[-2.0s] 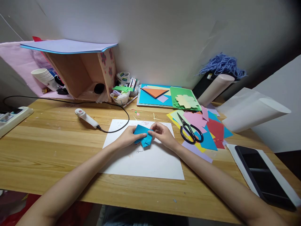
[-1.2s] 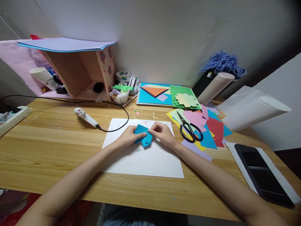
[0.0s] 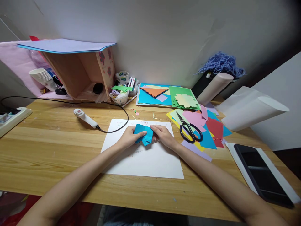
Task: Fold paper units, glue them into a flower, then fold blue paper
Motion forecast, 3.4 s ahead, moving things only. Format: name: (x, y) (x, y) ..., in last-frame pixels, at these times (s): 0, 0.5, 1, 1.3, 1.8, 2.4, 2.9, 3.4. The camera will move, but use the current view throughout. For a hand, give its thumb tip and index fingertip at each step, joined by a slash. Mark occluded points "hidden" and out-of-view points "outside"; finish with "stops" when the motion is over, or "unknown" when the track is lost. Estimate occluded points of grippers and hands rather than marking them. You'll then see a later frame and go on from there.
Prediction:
left hand: (148, 132)/(143, 136) (147, 130)/(144, 136) (148, 134)/(145, 137) (147, 135)/(144, 138) (147, 138)/(144, 140) (148, 134)/(144, 139) (148, 133)/(145, 137) (148, 132)/(143, 138)
right hand: (152, 125)/(153, 136) (149, 130)/(153, 138) (147, 133)/(152, 139) (149, 129)/(152, 139) (149, 131)/(153, 139) (146, 139)/(146, 141) (146, 141)/(146, 142) (147, 134)/(151, 140)

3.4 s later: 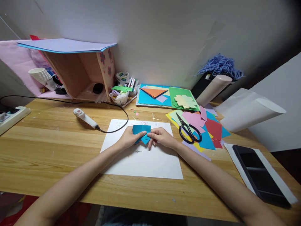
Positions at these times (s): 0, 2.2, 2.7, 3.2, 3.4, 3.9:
small folded blue origami unit: (142, 134) (143, 110) stops
orange folded paper triangle: (154, 92) (154, 92) (154, 92) (154, 92) (150, 91) (148, 84)
left hand: (148, 132)/(143, 138) (140, 121)/(141, 123) (140, 121)/(141, 123) unknown

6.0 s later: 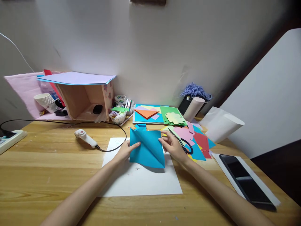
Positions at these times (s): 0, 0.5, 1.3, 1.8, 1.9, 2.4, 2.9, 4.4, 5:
blue square paper sheet: (147, 148) (144, 152) (145, 150) (147, 143) (148, 142) (148, 143) (149, 145) stops
left hand: (141, 143)/(142, 140) (141, 144)/(141, 139) (142, 147)/(140, 139) (143, 145)/(144, 143) (139, 140)/(144, 141) (145, 145)/(140, 142) (145, 145)/(142, 145) (143, 143)/(140, 147) (143, 143)/(140, 147)
right hand: (160, 139)/(158, 134) (161, 146)/(152, 143) (155, 159)/(149, 152) (157, 149)/(153, 150) (157, 146)/(156, 149) (157, 145)/(157, 148) (158, 144)/(158, 144) (159, 141)/(158, 142) (159, 141)/(159, 143)

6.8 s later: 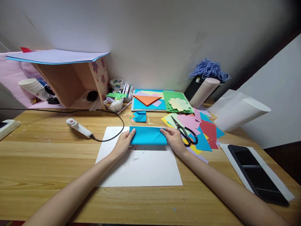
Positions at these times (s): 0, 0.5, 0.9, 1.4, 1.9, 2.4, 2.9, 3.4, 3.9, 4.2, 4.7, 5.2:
blue square paper sheet: (148, 136) (146, 148) (146, 151) (146, 141) (147, 139) (147, 139) (147, 139) (145, 139) (147, 138) (150, 140) (147, 143) (148, 139)
left hand: (137, 130)/(133, 139) (143, 142)/(141, 145) (143, 143)/(142, 148) (140, 136)/(138, 142) (141, 136)/(140, 142) (141, 135)/(139, 140) (141, 135)/(139, 141) (140, 135)/(138, 140) (142, 134)/(139, 140) (146, 138)/(141, 146) stops
right hand: (161, 130)/(160, 134) (156, 136)/(155, 139) (155, 137)/(154, 140) (157, 133)/(151, 136) (148, 141)/(148, 145) (152, 136)/(152, 142) (155, 132)/(155, 133) (157, 130)/(158, 136) (153, 135)/(152, 140) (154, 134)/(158, 142) (151, 139)/(156, 145) (153, 136)/(156, 144)

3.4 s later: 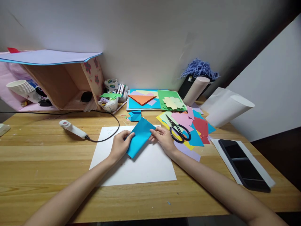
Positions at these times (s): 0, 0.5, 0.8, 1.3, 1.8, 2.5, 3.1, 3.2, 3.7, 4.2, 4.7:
blue square paper sheet: (140, 137) (142, 137) (145, 139) (142, 142) (142, 138) (141, 133) (142, 130) (142, 130) (142, 129) (142, 129) (146, 136)
left hand: (134, 134)/(133, 139) (136, 133)/(134, 139) (141, 137)/(136, 145) (141, 137)/(138, 145) (141, 137)/(138, 145) (140, 136)/(136, 145) (143, 137)/(140, 144) (142, 137)/(140, 143) (142, 137)/(139, 143) (141, 137)/(139, 142) (139, 140)/(135, 146)
right hand: (151, 129)/(152, 135) (147, 134)/(147, 138) (148, 133)/(153, 140) (146, 137)/(150, 144) (147, 135)/(151, 142) (146, 137)/(146, 142) (146, 137)/(145, 140) (145, 138)/(144, 140) (145, 143)/(143, 139) (145, 146)/(143, 142) (145, 139)/(151, 146)

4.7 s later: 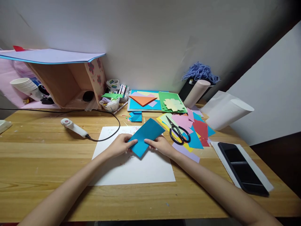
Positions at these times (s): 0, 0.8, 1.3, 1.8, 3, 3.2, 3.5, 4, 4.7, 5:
blue square paper sheet: (146, 136) (146, 128) (142, 128) (147, 129) (134, 129) (136, 131) (138, 129) (140, 129) (144, 132) (144, 131)
left hand: (139, 140)/(135, 147) (144, 140)/(142, 148) (140, 138)/(138, 145) (143, 141)/(139, 150) (132, 137)/(130, 138) (133, 139)/(131, 139) (134, 138)/(133, 142) (136, 135)/(135, 140) (137, 140)/(133, 145) (134, 137)/(132, 139)
right hand: (145, 140)/(151, 147) (147, 135)/(148, 145) (158, 125)/(157, 133) (145, 142)/(146, 143) (158, 125)/(153, 125) (154, 128)/(152, 125) (151, 133)/(150, 133) (150, 138)/(149, 136) (150, 138)/(153, 142) (150, 137)/(155, 143)

